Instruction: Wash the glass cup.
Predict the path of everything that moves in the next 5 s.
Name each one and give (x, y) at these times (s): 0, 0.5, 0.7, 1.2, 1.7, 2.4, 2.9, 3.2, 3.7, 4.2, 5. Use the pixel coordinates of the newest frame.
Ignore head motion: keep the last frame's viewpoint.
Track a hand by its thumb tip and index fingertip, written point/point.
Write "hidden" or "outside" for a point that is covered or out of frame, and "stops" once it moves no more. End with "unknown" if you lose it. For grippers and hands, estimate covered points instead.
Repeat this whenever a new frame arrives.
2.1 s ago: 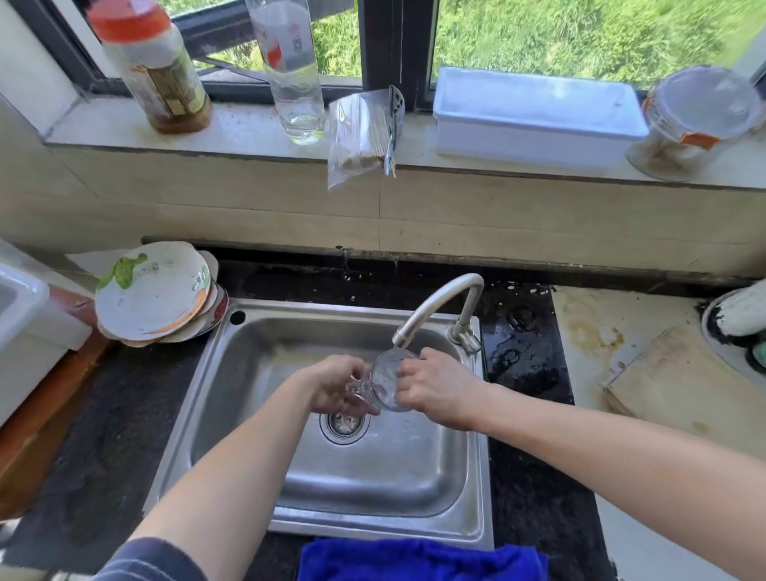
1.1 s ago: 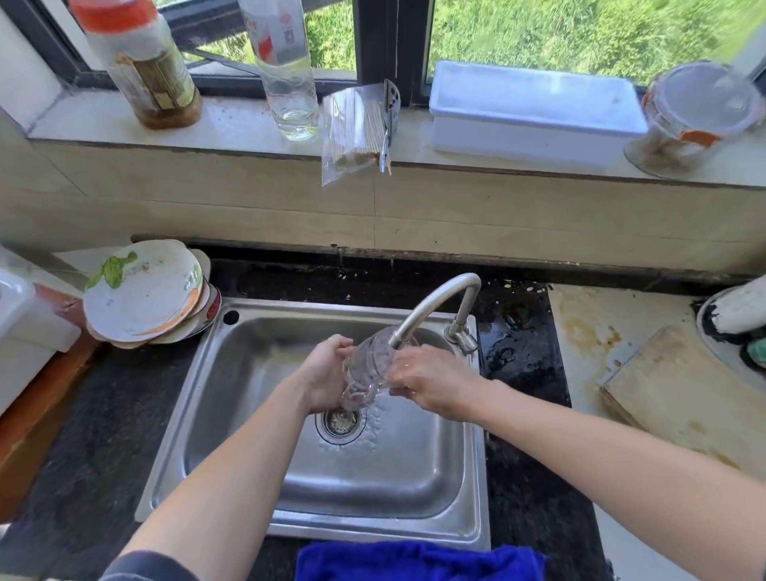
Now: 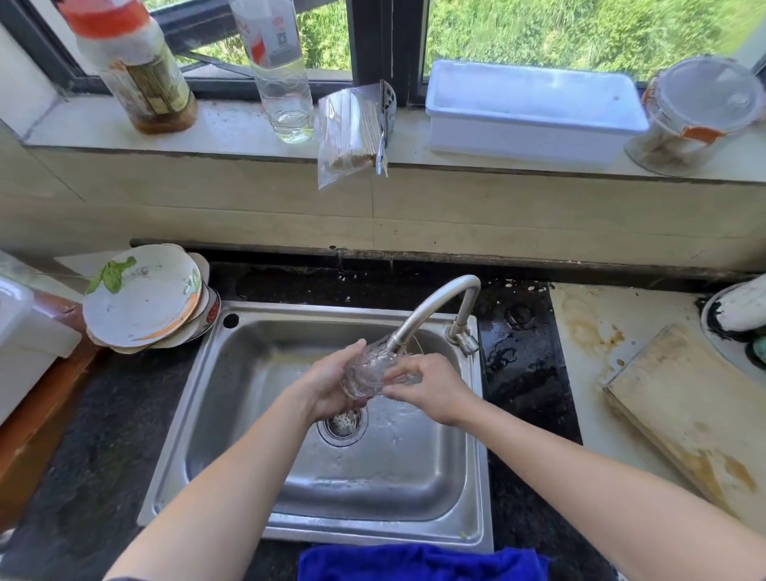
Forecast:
clear glass mug: (375, 369) (392, 364) (390, 356) (384, 375) (414, 387) (413, 360) (413, 357) (418, 362) (421, 360) (407, 367) (416, 371)
left hand: (369, 344)/(379, 362) (374, 338)/(380, 361) (374, 344)/(379, 348) (376, 355)/(382, 376) (380, 355)/(389, 350) (382, 345)/(393, 350) (372, 350)/(380, 355) (411, 330)/(406, 355) (399, 340)/(407, 356) (387, 349)/(393, 352) (393, 339)/(389, 349)
right hand: (383, 389)/(380, 379) (420, 338)/(418, 359) (414, 338)/(397, 353) (407, 338)/(414, 355) (397, 338)/(384, 359) (400, 335)/(421, 318) (424, 371)/(418, 378) (425, 376)/(426, 388) (437, 364)/(437, 381) (432, 371)/(427, 380) (441, 346)/(431, 340)

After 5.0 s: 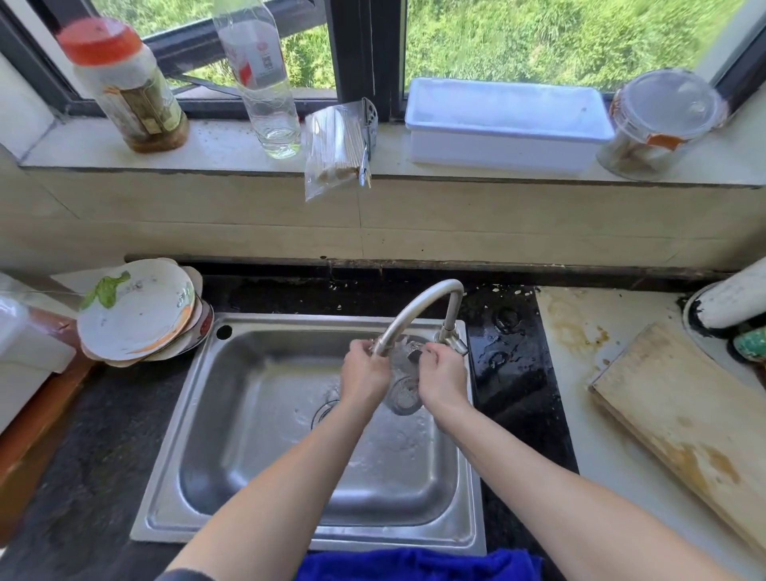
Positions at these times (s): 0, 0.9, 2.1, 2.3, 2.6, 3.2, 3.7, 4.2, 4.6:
clear glass mug: (405, 375) (385, 373) (396, 382) (394, 363) (400, 364) (432, 378) (402, 372) (366, 374) (360, 363)
left hand: (382, 344)/(378, 354) (367, 355)/(372, 373) (365, 382)/(361, 385) (360, 368)/(357, 373) (369, 368)/(369, 352) (404, 348)/(406, 357) (384, 374)/(381, 389) (346, 388)/(339, 400) (349, 418)/(355, 402)
right hand: (428, 350)/(419, 344) (405, 344)/(403, 360) (416, 315)/(392, 339) (423, 331)/(386, 350) (403, 328)/(396, 346) (427, 360)/(419, 358) (408, 331)/(398, 344) (379, 338)/(371, 348) (355, 353)/(362, 346)

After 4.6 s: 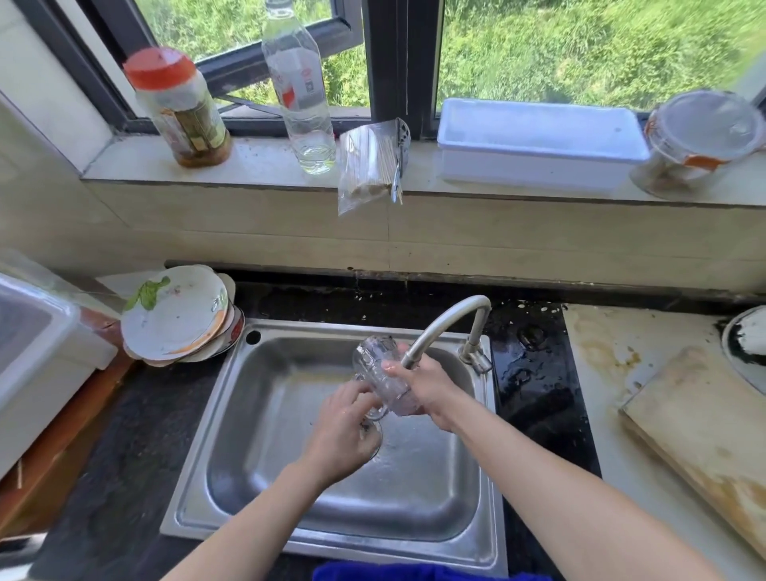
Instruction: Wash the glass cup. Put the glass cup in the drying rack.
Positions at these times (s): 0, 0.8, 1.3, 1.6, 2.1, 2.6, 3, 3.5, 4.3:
clear glass mug: (385, 374) (428, 410) (427, 407) (435, 407) (541, 437) outside hidden hidden hidden
left hand: (373, 428)/(379, 412) (395, 426)/(400, 419) (396, 427)/(399, 419) (403, 423)/(407, 416) (494, 408)/(496, 416) outside unknown
right hand: (381, 364)/(388, 357) (472, 375)/(483, 362) (484, 354)/(481, 359) (470, 426)/(460, 369) (513, 461)/(552, 407) outside unknown

